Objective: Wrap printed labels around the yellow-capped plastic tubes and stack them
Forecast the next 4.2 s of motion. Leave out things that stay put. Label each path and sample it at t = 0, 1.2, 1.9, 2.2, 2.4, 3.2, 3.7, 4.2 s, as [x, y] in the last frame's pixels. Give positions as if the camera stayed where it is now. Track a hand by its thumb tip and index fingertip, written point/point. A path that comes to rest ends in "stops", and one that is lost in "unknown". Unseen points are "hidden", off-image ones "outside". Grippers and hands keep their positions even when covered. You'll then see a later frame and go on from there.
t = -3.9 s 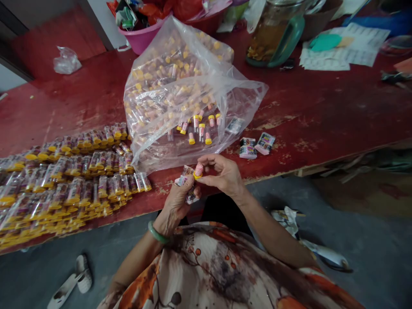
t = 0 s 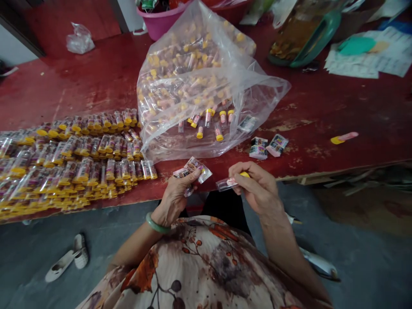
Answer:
bunch of printed labels: [191, 172] [192, 180] [193, 186] [194, 187] [195, 188] [185, 185] [134, 171] [164, 188]
yellow-capped plastic tube: [232, 181] [224, 193] [210, 184] [210, 185] [211, 185] [199, 182] [139, 166] hidden
left hand: [202, 170]/[198, 170] [205, 173]/[202, 177] [209, 186]/[208, 188] [211, 191]/[210, 191] [211, 191]/[211, 193] [200, 183]/[199, 190] [143, 169]/[140, 169] [172, 182]/[175, 177]
right hand: [232, 175]/[232, 176] [227, 198]/[231, 196] [224, 199]/[222, 187] [223, 199]/[218, 192] [224, 196]/[218, 193] [208, 192]/[202, 188] [201, 185]/[199, 186] [200, 137]/[196, 135]

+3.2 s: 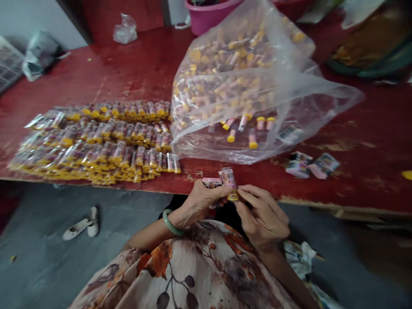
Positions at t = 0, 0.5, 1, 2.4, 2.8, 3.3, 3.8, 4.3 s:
bunch of printed labels: [212, 185] [160, 160] [190, 182] [212, 183] [207, 184] [203, 183] [205, 186] [212, 195]
yellow-capped plastic tube: [229, 185] [164, 156] hidden hidden hidden hidden hidden hidden
yellow-capped plastic tube: [232, 134] [232, 134] [232, 135] [255, 209] [252, 212] [240, 207] [230, 199] [227, 192]
left hand: [231, 186]/[226, 192] [168, 160]/[165, 159] [200, 178]/[201, 174] [225, 179]/[217, 178] [220, 178]/[214, 178] [218, 180]/[213, 179] [225, 189]/[218, 187] [231, 201]/[228, 195]
right hand: [238, 197]/[236, 191] [229, 188]/[227, 188] [232, 138]/[228, 135] [256, 213]/[261, 205] [251, 217]/[260, 211] [238, 214]/[247, 211] [228, 208]/[238, 205] [237, 209]/[238, 196]

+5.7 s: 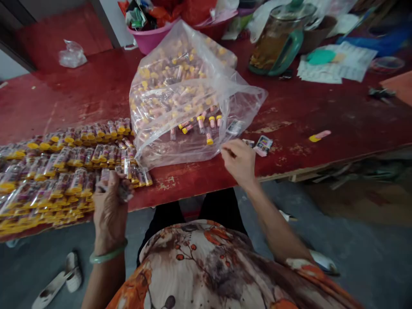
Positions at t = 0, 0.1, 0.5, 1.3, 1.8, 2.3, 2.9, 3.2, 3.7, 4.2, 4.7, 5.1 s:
bunch of printed labels: [122, 192] [150, 194] [172, 191] [181, 186] [182, 187] [178, 190] [176, 191] [171, 191] [180, 198] [185, 201] stops
yellow-capped plastic tube: [209, 136] [209, 136] [212, 145] [211, 188] [212, 188] [209, 207] [202, 200] [190, 197] [193, 205] [201, 197] [198, 196] [197, 196]
left hand: [123, 172]/[127, 179] [145, 181]/[148, 183] [182, 188]/[178, 187] [193, 183]/[190, 184] [191, 184]/[189, 180] [188, 182]/[187, 186] [187, 184]/[184, 185] [185, 186]/[183, 186] [189, 190]/[191, 196] [200, 201]/[198, 200] stops
right hand: [220, 150]/[216, 153] [218, 139]/[215, 142] [208, 147]/[208, 139] [194, 191]/[201, 184] [203, 191]/[203, 184] [208, 211]/[204, 204] [198, 204]/[200, 200] [197, 214]/[192, 197] [199, 231]/[197, 221] [207, 210]/[207, 204] [206, 207]/[202, 203] [206, 210]/[201, 207]

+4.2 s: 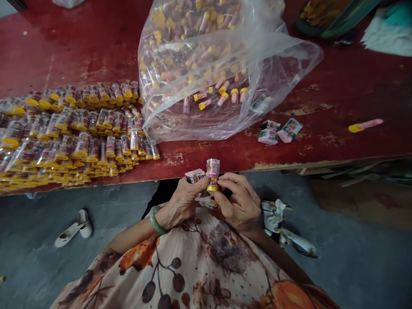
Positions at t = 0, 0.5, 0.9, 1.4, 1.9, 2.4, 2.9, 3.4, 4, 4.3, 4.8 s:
bunch of printed labels: [194, 177] [192, 176] [192, 178] [186, 178] [113, 143] [96, 147] [154, 162] [183, 161] [187, 155] [198, 162] [217, 175]
yellow-capped plastic tube: [212, 175] [209, 174] [209, 173] [202, 172] [127, 141] hidden hidden hidden hidden hidden hidden
yellow-capped plastic tube: [206, 104] [206, 104] [206, 104] [206, 104] [206, 104] [201, 107] [202, 162] [210, 177] [230, 178] [240, 192] [246, 187]
left hand: [211, 178]/[208, 178] [209, 178]/[206, 176] [210, 180]/[208, 176] [201, 175]/[200, 176] [125, 139]/[121, 146] [111, 135]/[112, 144] [166, 158]/[166, 157] [195, 160]/[193, 158] [203, 158]/[197, 154] unknown
right hand: [217, 189]/[219, 183] [216, 186]/[214, 181] [216, 188]/[212, 185] [209, 186]/[207, 182] [209, 175]/[205, 175] [204, 110]/[197, 108] [201, 151]/[198, 147] [199, 167]/[200, 171] [233, 180]/[229, 175] [239, 182]/[231, 179] [234, 181]/[234, 187]

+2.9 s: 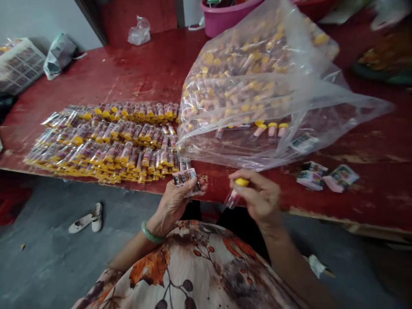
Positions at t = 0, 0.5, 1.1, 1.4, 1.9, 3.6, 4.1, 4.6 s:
bunch of printed labels: [186, 179] [215, 185] [221, 182] [231, 192] [252, 211] [203, 177] [197, 183] [191, 189]
yellow-capped plastic tube: [236, 192] [242, 210] [270, 220] [285, 243] [290, 239] [235, 199] [220, 192] [208, 192]
left hand: [199, 179]/[197, 177] [229, 188]/[225, 185] [238, 189]/[230, 181] unknown
right hand: [236, 181]/[233, 176] [230, 195]/[229, 199] [271, 223]/[266, 214] [278, 227]/[266, 219] [270, 222]/[268, 229] [238, 203]/[241, 202] unknown

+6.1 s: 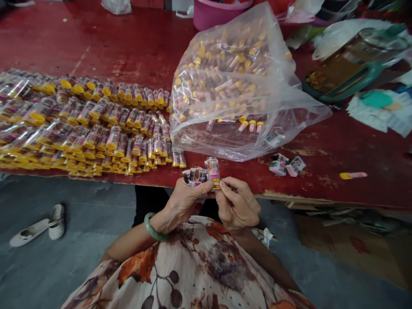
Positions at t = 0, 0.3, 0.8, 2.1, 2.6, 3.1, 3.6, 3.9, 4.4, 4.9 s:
bunch of printed labels: [195, 178] [192, 177] [167, 160] [154, 189] [194, 175] [200, 172] [204, 170] [205, 170] [207, 169] [202, 176]
yellow-capped plastic tube: [214, 173] [210, 174] [186, 157] hidden hidden hidden hidden hidden hidden hidden
yellow-capped plastic tube: hidden hidden hidden [239, 178] [219, 195] [231, 184] [240, 188] [242, 191] [234, 189] [219, 176]
left hand: [216, 182]/[209, 178] [213, 180]/[207, 179] [187, 158]/[182, 161] [165, 180]/[164, 177] [212, 178]/[202, 174] [215, 174]/[206, 169] [221, 169]/[210, 168] [221, 169]/[212, 171] [224, 172]/[214, 172] [224, 175]/[214, 175]
right hand: [220, 188]/[217, 185] [217, 187]/[214, 184] [219, 172]/[212, 169] [242, 173]/[235, 163] [211, 186]/[211, 188] [228, 176]/[223, 172] [243, 193]/[246, 186] [245, 196]/[251, 189] [229, 198]/[244, 192] [226, 196]/[230, 182]

